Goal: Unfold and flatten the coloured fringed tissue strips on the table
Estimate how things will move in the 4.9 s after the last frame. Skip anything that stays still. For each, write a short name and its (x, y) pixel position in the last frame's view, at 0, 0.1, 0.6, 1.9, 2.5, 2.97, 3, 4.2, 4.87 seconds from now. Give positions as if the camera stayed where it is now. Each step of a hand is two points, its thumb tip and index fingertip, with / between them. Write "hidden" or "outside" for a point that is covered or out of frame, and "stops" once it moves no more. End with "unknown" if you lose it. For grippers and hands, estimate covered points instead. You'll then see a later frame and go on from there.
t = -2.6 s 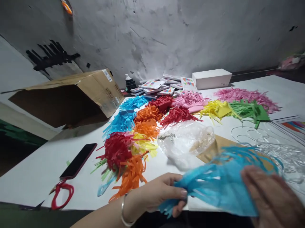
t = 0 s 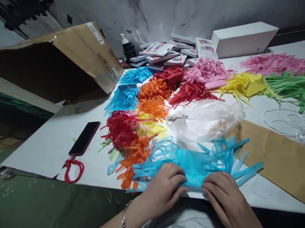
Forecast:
blue fringed tissue strip: (194, 168) (195, 168) (194, 169) (191, 167) (190, 168) (190, 168) (190, 168) (186, 161) (189, 167)
left hand: (187, 188)/(189, 183) (187, 187)/(189, 183) (186, 187)/(189, 185) (183, 186)/(185, 188) (181, 188)/(183, 191) (179, 179)/(182, 181) (180, 179)/(183, 181) (175, 153)/(176, 152) (183, 169)/(185, 171)
right hand: (209, 189)/(204, 192) (208, 190)/(204, 191) (209, 190)/(203, 191) (192, 191)/(191, 190) (193, 195)/(191, 190) (201, 185)/(192, 180) (202, 184)/(193, 180) (195, 168)/(190, 168) (203, 175)/(194, 171)

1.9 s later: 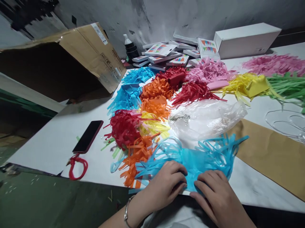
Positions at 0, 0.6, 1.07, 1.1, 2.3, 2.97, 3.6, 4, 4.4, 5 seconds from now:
blue fringed tissue strip: (193, 166) (193, 167) (192, 167) (192, 167) (188, 160) (191, 165) (190, 163) (189, 161) (190, 166) (190, 166)
left hand: (186, 184)/(188, 186) (183, 186)/(185, 189) (182, 177)/(185, 179) (182, 178)/(185, 179) (177, 152)/(178, 151) (185, 168)/(187, 170) (180, 159)/(179, 162) (181, 159)/(182, 156) (185, 167)/(186, 170) (180, 163)/(179, 166)
right hand: (195, 189)/(193, 189) (196, 193)/(193, 188) (203, 183)/(194, 179) (204, 182)/(195, 178) (198, 167)/(192, 166) (205, 173)/(196, 169) (203, 159)/(200, 159) (198, 164)/(195, 169) (202, 173)/(194, 172) (200, 165)/(197, 165)

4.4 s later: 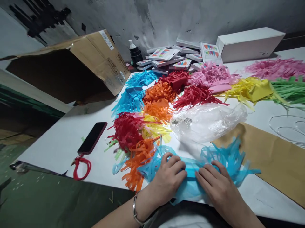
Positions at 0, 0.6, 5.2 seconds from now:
left hand: (186, 172)/(187, 175) (181, 167)/(180, 170) (189, 125)/(192, 129)
right hand: (204, 179)/(195, 177) (202, 170)/(198, 170) unknown

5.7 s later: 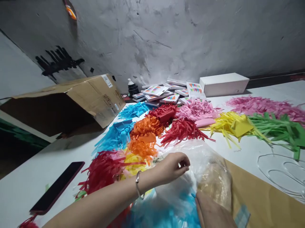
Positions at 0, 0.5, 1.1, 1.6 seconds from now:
left hand: (186, 170)/(188, 170) outside outside outside

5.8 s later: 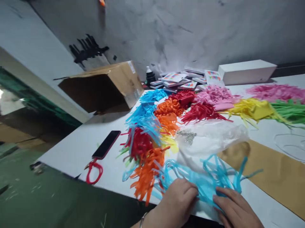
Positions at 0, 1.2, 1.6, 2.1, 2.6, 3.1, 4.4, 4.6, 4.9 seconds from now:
blue fringed tissue strip: (204, 184) (210, 188) (203, 188) (196, 185) (201, 186) (199, 184) (201, 189) (203, 189) (203, 188)
left hand: (196, 198)/(200, 199) (195, 183)/(200, 186) (191, 182)/(197, 182) (176, 168)/(181, 166) (193, 187)/(195, 192) (190, 185)/(192, 189) (190, 185)/(194, 191) (193, 189)/(194, 193) (191, 185)/(193, 187)
right hand: (220, 207)/(213, 200) (238, 206)/(231, 190) (214, 187)/(211, 177) (211, 198)/(201, 194) (215, 199)/(206, 195) (208, 192)/(208, 196) (215, 191)/(209, 198) (220, 191)/(215, 195) (215, 184)/(212, 186)

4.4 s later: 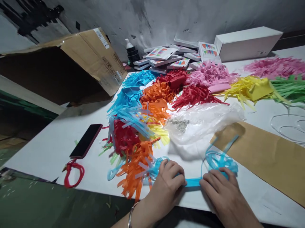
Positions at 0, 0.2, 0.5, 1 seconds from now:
left hand: (181, 179)/(186, 185) (184, 184)/(186, 187) (183, 178)/(185, 181) (188, 181)/(190, 185)
right hand: (208, 185)/(201, 190) (213, 184)/(207, 187) (208, 176)/(204, 178) (197, 181)/(194, 188)

